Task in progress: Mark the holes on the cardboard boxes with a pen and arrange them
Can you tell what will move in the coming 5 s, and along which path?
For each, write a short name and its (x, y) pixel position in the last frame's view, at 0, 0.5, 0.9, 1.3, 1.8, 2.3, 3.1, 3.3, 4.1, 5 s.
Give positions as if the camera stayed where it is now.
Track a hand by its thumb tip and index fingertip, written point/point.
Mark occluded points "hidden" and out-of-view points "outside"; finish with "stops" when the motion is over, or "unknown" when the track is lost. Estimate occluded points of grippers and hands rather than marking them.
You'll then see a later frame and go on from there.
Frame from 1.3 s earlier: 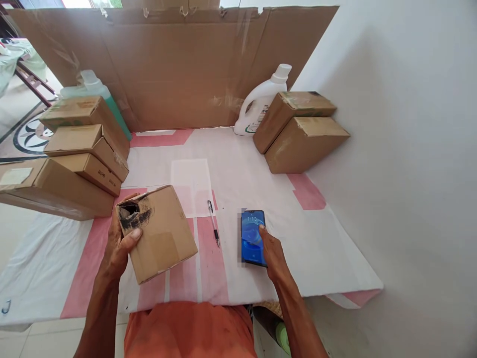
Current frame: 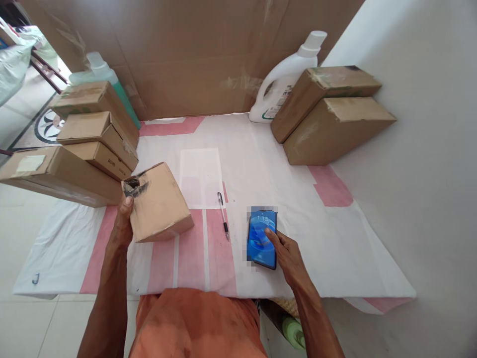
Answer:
cardboard box with torn, scribbled corner hole: (158, 204) (166, 204) (172, 204) (168, 219) (163, 214) (209, 185) (349, 156) (354, 157) stops
narrow taped cardboard box with white label: (60, 177) (60, 177) (60, 177) (60, 177) (60, 177) (60, 177) (60, 177) (60, 177) (60, 177) (172, 207)
right hand: (265, 229)/(268, 244) (269, 232)/(279, 251) (179, 235)/(184, 216) (200, 212)/(197, 198) (201, 221)/(198, 210) (237, 213)/(244, 191) (389, 165)/(369, 166) (382, 171)/(369, 176) (112, 213)/(119, 191) (194, 233)/(203, 206)

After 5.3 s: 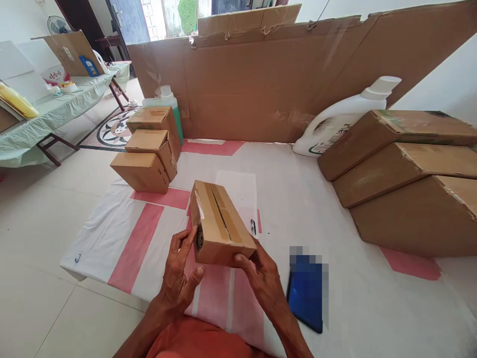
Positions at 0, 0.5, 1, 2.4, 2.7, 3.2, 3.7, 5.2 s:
black smartphone: (306, 291) (306, 291) (306, 291) (306, 291) (306, 291) (306, 291) (306, 291) (305, 273)
black and clear pen: (253, 229) (253, 229) (253, 229) (253, 229) (253, 229) (316, 254) (278, 260) (257, 244)
narrow taped cardboard box with white label: (220, 225) (227, 211) (216, 253) (212, 290) (217, 290) (228, 296) (233, 305) (219, 292)
left hand: (200, 263)/(195, 226) (222, 255)/(207, 211) (224, 239)/(230, 216) (216, 224)/(217, 216) (220, 229)/(217, 218) (233, 260)/(222, 219) (235, 264)/(231, 223) (230, 251)/(221, 218)
right hand: (236, 251)/(238, 229) (254, 231)/(250, 216) (263, 214)/(243, 220) (222, 226)/(222, 224) (252, 234)/(256, 232) (276, 240)/(276, 247) (246, 246)/(243, 247) (276, 264)/(286, 267)

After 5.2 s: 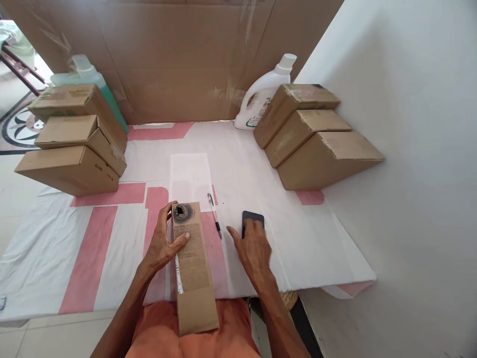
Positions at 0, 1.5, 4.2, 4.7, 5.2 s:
black smartphone: (253, 227) hidden (241, 226) stops
flat cardboard box with printed text: (69, 170) (69, 170) (69, 170) (69, 170) (125, 194)
left hand: (188, 231)/(176, 203) (189, 232)/(177, 203) (263, 193)/(258, 192) (31, 191)/(25, 191) (101, 223)/(109, 210)

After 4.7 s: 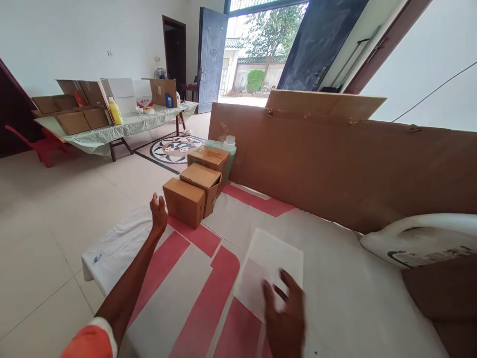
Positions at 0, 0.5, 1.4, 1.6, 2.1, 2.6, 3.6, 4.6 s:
black and clear pen: (296, 348) (296, 348) (296, 348) (296, 348) (296, 348) (296, 348) (296, 348) outside
flat cardboard box with printed text: (184, 202) (212, 243) (262, 352) (250, 353) outside outside outside outside
left hand: (161, 197)/(155, 192) (181, 253)/(187, 242) (210, 302)/(218, 267) (224, 304)/(219, 274) (217, 306)/(210, 290) (229, 317)/(227, 292) (227, 326)/(229, 299) outside/(224, 299)

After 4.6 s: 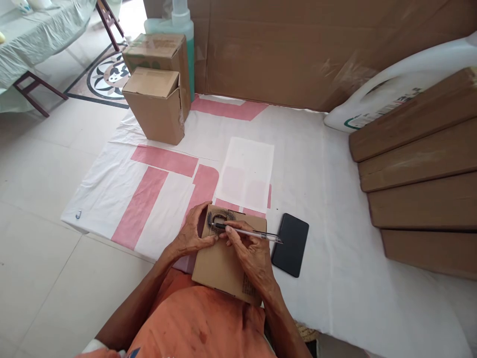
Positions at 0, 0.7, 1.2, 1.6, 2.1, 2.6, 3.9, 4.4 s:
black smartphone: (290, 245) (290, 245) (290, 245) (294, 240) (314, 243) (234, 244) (309, 236) (309, 236)
black and clear pen: (250, 233) (293, 181) (270, 196) (274, 198) stops
flat cardboard box with printed text: (230, 256) (239, 257) (241, 257) (243, 258) (240, 261) (232, 267) (245, 263) (449, 349)
left hand: (215, 237)/(210, 203) (216, 235)/(209, 203) (215, 233)/(209, 202) (216, 233)/(208, 202) (216, 235)/(209, 202) (216, 232)/(209, 204) (192, 246)/(200, 222) (271, 252)/(282, 231)
right hand: (227, 226)/(223, 226) (264, 182)/(263, 186) (263, 198)/(270, 204) (276, 242)/(297, 246) (298, 237)/(280, 226) (247, 222)/(219, 228) (276, 268)/(271, 240) (387, 324)/(358, 277)

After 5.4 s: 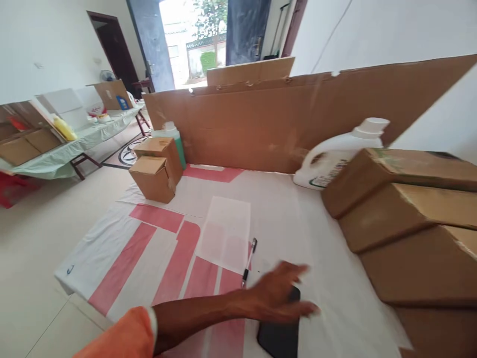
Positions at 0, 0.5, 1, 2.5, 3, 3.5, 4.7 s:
small cardboard box with loose flap: (154, 179) (154, 179) (163, 205) (156, 246) (153, 250) (184, 295) (166, 298)

